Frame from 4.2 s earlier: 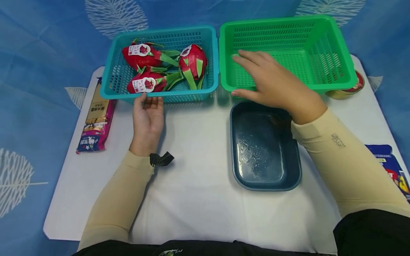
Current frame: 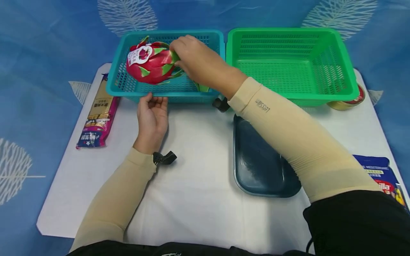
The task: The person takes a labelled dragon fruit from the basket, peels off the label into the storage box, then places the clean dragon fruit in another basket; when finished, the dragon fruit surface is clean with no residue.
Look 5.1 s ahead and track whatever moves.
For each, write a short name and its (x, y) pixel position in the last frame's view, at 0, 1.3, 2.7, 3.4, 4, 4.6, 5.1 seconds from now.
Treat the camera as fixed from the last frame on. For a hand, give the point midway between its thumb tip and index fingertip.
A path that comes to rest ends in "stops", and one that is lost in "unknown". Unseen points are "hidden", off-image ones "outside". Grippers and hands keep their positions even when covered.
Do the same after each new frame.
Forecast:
red dragon fruit: (152, 63) (197, 116) (187, 135) stops
white fruit label sticker: (140, 55) (189, 110) (179, 131) (182, 130) (183, 131) (184, 133) (192, 125)
left hand: (151, 93) (152, 93) (164, 102) (185, 132) (187, 133) stops
right hand: (173, 57) (224, 112) (207, 131) (209, 131) (195, 127) (191, 130) (203, 121)

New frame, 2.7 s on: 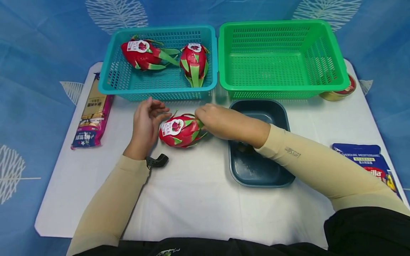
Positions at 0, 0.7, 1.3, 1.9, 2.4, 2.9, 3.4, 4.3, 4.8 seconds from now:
white fruit label sticker: (172, 127) (176, 127) (177, 127) (178, 129) (185, 121) (248, 120) (248, 136) (251, 132) (252, 133)
left hand: (156, 99) (179, 128) (181, 130) stops
right hand: (200, 127) (203, 127) (188, 123) (185, 126) (196, 116) (259, 115) (256, 130) (257, 123) (267, 113)

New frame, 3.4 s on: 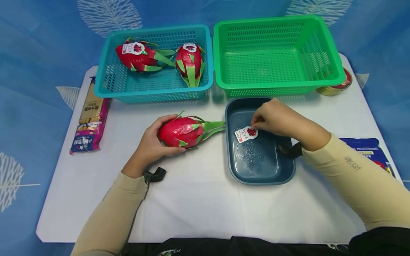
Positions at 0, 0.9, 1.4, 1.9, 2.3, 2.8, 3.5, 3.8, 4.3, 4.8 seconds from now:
red dragon fruit: (182, 132) (182, 132) (182, 133) (182, 133) (181, 133) (182, 130) (193, 87) (245, 61) (259, 59) (262, 68)
left hand: (181, 132) (181, 132) (181, 132) (181, 132) (181, 131) (180, 129) (190, 86) (245, 60) (260, 57) (260, 67)
right hand: (253, 128) (254, 121) (264, 111) (299, 89) (318, 82) stops

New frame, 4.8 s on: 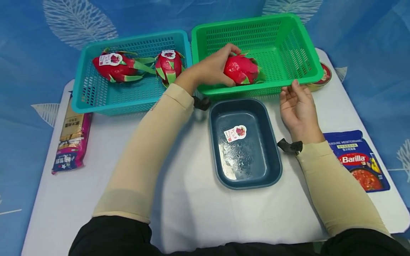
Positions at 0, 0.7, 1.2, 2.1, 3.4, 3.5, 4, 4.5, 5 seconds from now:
red dragon fruit: (241, 70) (225, 78) stops
left hand: (239, 69) (220, 69) (161, 93) (122, 105) (120, 104) stops
right hand: (297, 82) (297, 82) (295, 82) (296, 83) (269, 100) (258, 98) (178, 78) (168, 71) (165, 72)

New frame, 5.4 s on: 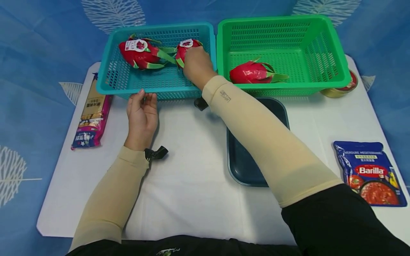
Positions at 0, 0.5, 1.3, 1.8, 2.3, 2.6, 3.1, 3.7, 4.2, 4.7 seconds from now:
red dragon fruit: (190, 55) (188, 54) (171, 32) (177, 85) (174, 123) (179, 133) (180, 136) stops
white fruit label sticker: (186, 43) (187, 40) (168, 11) (172, 70) (165, 115) (168, 129) (171, 132) (173, 130) stops
left hand: (142, 90) (142, 90) (142, 90) (142, 90) (142, 90) (141, 90) (144, 90) (173, 119) (176, 132) (176, 134)
right hand: (188, 61) (188, 60) (183, 49) (199, 104) (198, 132) (200, 137) (201, 137) (204, 135) (204, 133) (180, 127)

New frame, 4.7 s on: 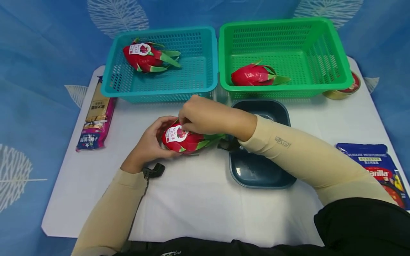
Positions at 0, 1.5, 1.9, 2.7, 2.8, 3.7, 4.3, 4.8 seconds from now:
white fruit label sticker: (177, 134) (173, 136) (216, 126) (253, 150) stops
right hand: (183, 129) (177, 130) (224, 122) (258, 147) (258, 145) (294, 100) (308, 91) (319, 86)

